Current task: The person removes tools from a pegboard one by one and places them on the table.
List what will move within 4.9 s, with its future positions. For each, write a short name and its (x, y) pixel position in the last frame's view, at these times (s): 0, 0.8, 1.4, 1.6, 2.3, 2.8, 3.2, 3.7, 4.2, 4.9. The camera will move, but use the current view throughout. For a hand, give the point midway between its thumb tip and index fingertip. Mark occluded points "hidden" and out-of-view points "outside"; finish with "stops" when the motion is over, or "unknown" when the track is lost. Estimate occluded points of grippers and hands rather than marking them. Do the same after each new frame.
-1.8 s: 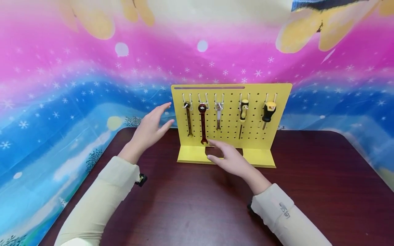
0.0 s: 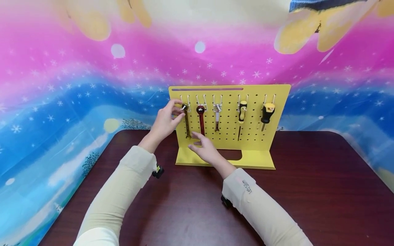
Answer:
gold combination wrench: (187, 122) (187, 126) (187, 128) (186, 129) (185, 131) (184, 132) (184, 134) (182, 142) (183, 155) (184, 171)
left hand: (186, 109) (187, 108) (188, 108) (188, 108) (186, 111) (185, 110) (185, 111) (182, 119) (184, 132) (186, 149)
right hand: (192, 138) (190, 144) (190, 146) (189, 148) (188, 151) (188, 153) (187, 156) (186, 166) (186, 182) (188, 198)

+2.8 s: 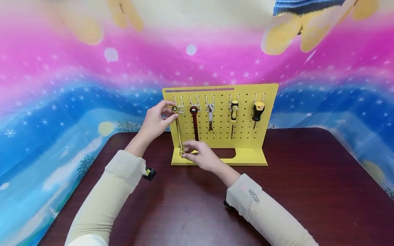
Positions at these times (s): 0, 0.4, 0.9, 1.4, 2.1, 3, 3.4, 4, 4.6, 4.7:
gold combination wrench: (179, 131) (178, 133) (177, 141) (178, 154) (180, 169) (181, 185) (182, 190) (182, 193) (178, 195) (178, 195)
left hand: (179, 110) (179, 111) (177, 119) (178, 132) (180, 148) (183, 166) (184, 171) (185, 175) stops
right hand: (182, 152) (182, 155) (181, 165) (181, 180) (184, 195) (186, 210) (186, 213) (185, 216) (185, 212) (185, 211)

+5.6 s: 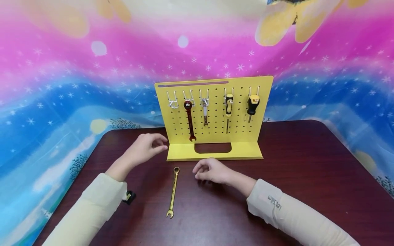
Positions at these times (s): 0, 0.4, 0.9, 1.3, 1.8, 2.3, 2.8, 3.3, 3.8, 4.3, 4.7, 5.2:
red combination wrench: (190, 121) (190, 121) (190, 121) (190, 121) (190, 121) (189, 122) (189, 124) (189, 127) (189, 128) (188, 128) (189, 131) (188, 136)
left hand: (168, 145) (167, 121) (174, 99) (183, 98) (187, 101) (188, 103) (188, 103) (188, 104) (187, 104) (187, 104) (187, 106) (186, 111)
right hand: (197, 177) (205, 158) (204, 147) (201, 142) (197, 141) (195, 143) (194, 145) (194, 149) (195, 151) (193, 153) (194, 156) (194, 164)

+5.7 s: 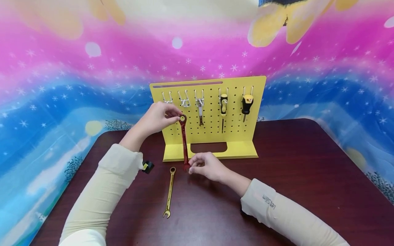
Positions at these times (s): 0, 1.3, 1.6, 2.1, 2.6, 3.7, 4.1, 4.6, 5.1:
red combination wrench: (185, 143) (186, 162) (186, 169) (188, 179) (188, 185) (189, 190) stops
left hand: (182, 117) (183, 136) (184, 142) (186, 151) (187, 159) (189, 167) (189, 167) (188, 161) (182, 138)
right hand: (191, 170) (194, 191) (195, 196) (196, 206) (196, 213) (197, 214) (198, 215) (204, 202) (213, 178)

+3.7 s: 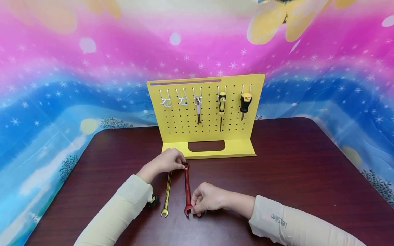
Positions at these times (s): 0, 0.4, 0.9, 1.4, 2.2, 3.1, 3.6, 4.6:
left hand: (187, 166) (187, 166) (186, 160) (180, 136) (188, 98) (199, 97) (201, 97) (201, 100)
right hand: (195, 214) (196, 214) (202, 201) (211, 177) (211, 144) (207, 129) (205, 126) (202, 131)

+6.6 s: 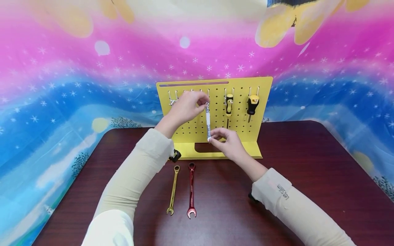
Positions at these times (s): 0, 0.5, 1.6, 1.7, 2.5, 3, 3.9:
small silver wrench: (208, 122) (209, 122) (210, 130) (210, 132) (209, 143) (209, 149) (209, 162)
left hand: (211, 104) (211, 104) (212, 112) (212, 113) (211, 126) (210, 132) (210, 146)
right hand: (210, 138) (211, 139) (213, 148) (213, 149) (213, 160) (213, 167) (214, 181)

